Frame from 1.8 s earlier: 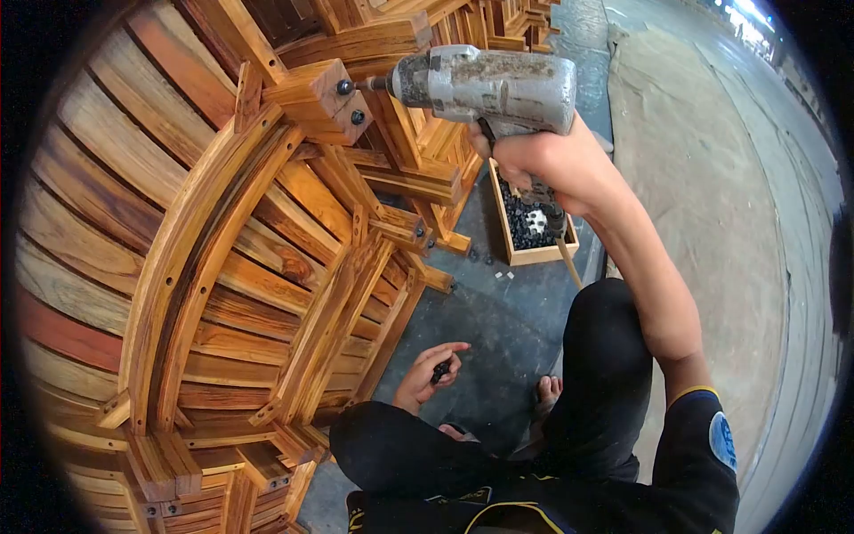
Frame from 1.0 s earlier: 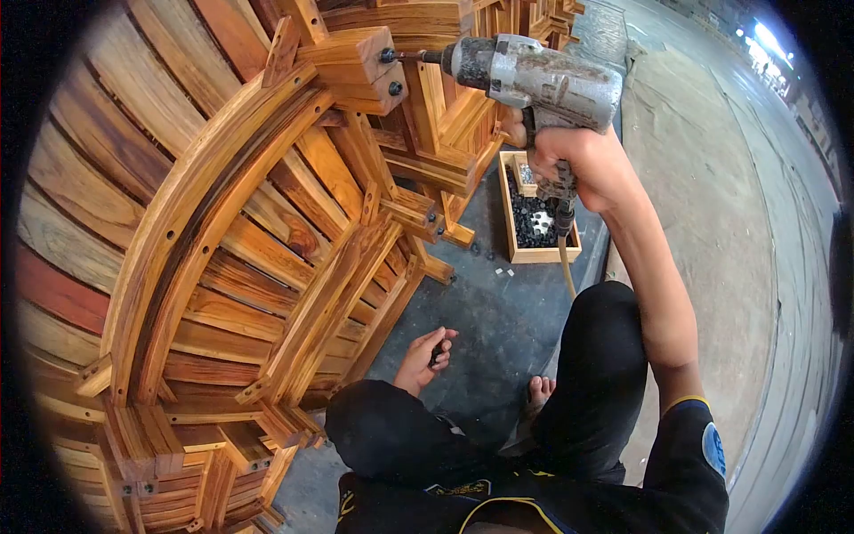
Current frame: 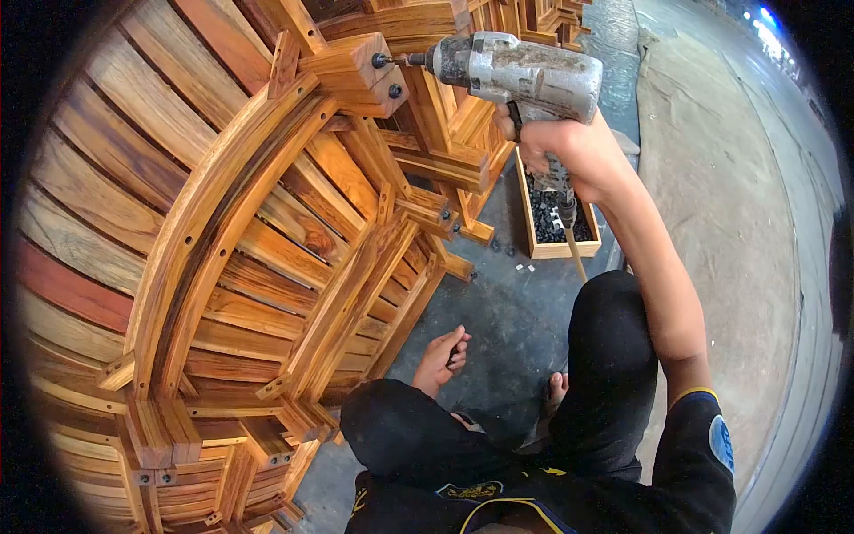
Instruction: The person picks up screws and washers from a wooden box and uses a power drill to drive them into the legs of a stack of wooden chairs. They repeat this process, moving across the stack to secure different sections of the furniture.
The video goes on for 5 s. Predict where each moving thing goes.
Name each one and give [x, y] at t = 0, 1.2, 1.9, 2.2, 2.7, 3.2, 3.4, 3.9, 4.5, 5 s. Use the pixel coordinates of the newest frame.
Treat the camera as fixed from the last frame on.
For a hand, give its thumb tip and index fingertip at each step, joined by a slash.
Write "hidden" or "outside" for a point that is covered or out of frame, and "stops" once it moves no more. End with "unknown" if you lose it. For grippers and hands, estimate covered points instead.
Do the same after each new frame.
silver pneumatic drill: [527, 80] [523, 98] [560, 125] [570, 118] [569, 123] [590, 118] [586, 121] [585, 123] [581, 129] [556, 156]
handful of black plastic washers: [452, 354] [379, 199] [395, 120] [398, 112] [410, 133] [454, 237] [449, 213] [419, 183] [406, 177] [366, 157]
black washer with screw: hidden hidden hidden hidden hidden hidden hidden hidden [411, 142] [367, 117]
left hand: [458, 328]/[466, 337] [374, 130]/[398, 149] [373, 49]/[404, 64] [386, 35]/[415, 44] [401, 53]/[432, 69] [464, 211]/[472, 220] [458, 179]/[468, 188] [425, 138]/[437, 151] [400, 119]/[422, 138] [343, 96]/[375, 108]
right hand: [530, 148]/[503, 119] [510, 145]/[502, 102] [550, 180]/[538, 141] [554, 182]/[540, 145] [547, 180]/[539, 150] [567, 178]/[559, 156] [563, 180]/[555, 156] [564, 187]/[547, 145] [570, 196]/[547, 149] [552, 219]/[532, 185]

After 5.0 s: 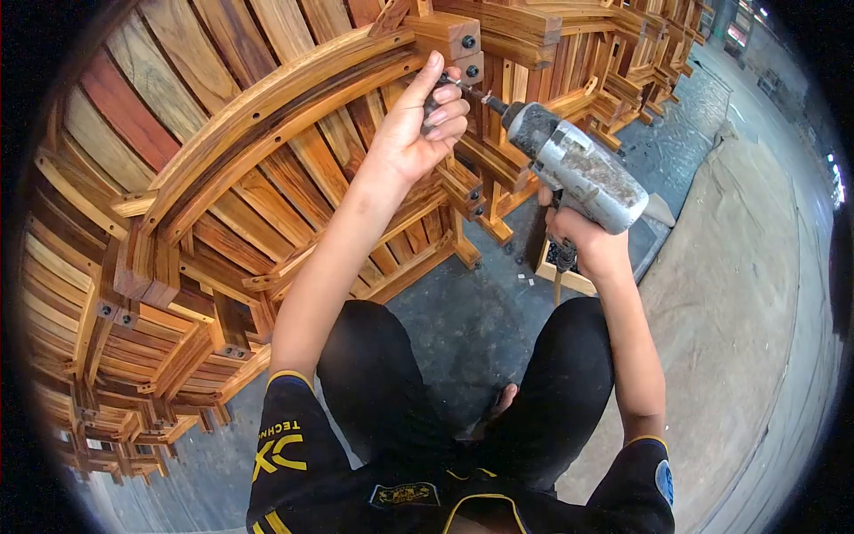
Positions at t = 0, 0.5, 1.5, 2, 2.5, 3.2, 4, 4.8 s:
silver pneumatic drill: [582, 171] [575, 171] outside hidden hidden hidden hidden hidden
handful of black plastic washers: [430, 109] [427, 118] outside outside outside [434, 165] hidden hidden
black washer with screw: [443, 80] [451, 86] outside hidden hidden hidden hidden hidden
left hand: [432, 57]/[452, 76] [441, 61]/[455, 80] outside unknown
right hand: [559, 221]/[553, 186] [548, 212]/[547, 186] [605, 4]/outside outside unknown

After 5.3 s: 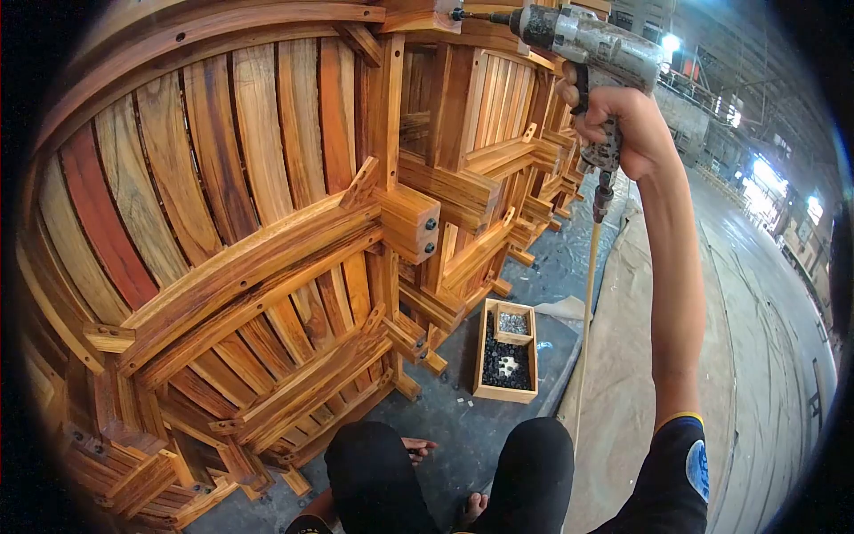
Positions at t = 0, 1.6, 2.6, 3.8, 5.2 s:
silver pneumatic drill: [600, 51] [600, 60] [515, 160] [566, 265] [564, 294]
handful of black plastic washers: hidden hidden [355, 149] [465, 309] [472, 244]
right hand: [592, 113]/[597, 112] [578, 108]/[581, 102] [504, 219]/[492, 181] [532, 306]/[533, 278] [541, 330]/[540, 301]

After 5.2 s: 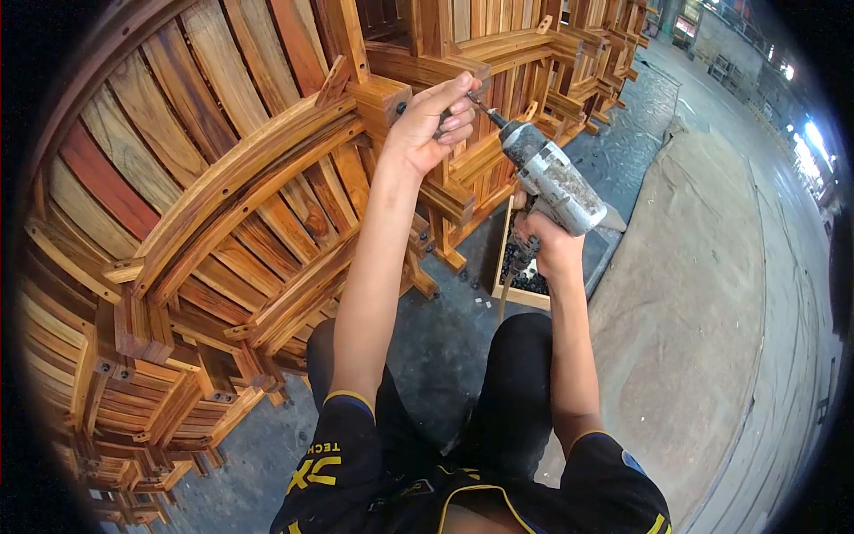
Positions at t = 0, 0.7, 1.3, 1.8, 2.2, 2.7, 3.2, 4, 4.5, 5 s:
silver pneumatic drill: [555, 182] [543, 185] outside outside hidden hidden hidden hidden hidden hidden
handful of black plastic washers: [442, 124] [434, 135] outside outside outside [387, 82] [389, 214] hidden hidden hidden
black washer with screw: [468, 92] [465, 101] outside outside outside outside stops
left hand: [462, 75]/[476, 88] [455, 83]/[466, 98] outside outside outside [407, 14]/[435, 7] [406, 177]/[423, 173] unknown
right hand: [528, 222]/[526, 187] [518, 228]/[519, 193] [539, 56]/[531, 4] outside outside outside outside outside unknown

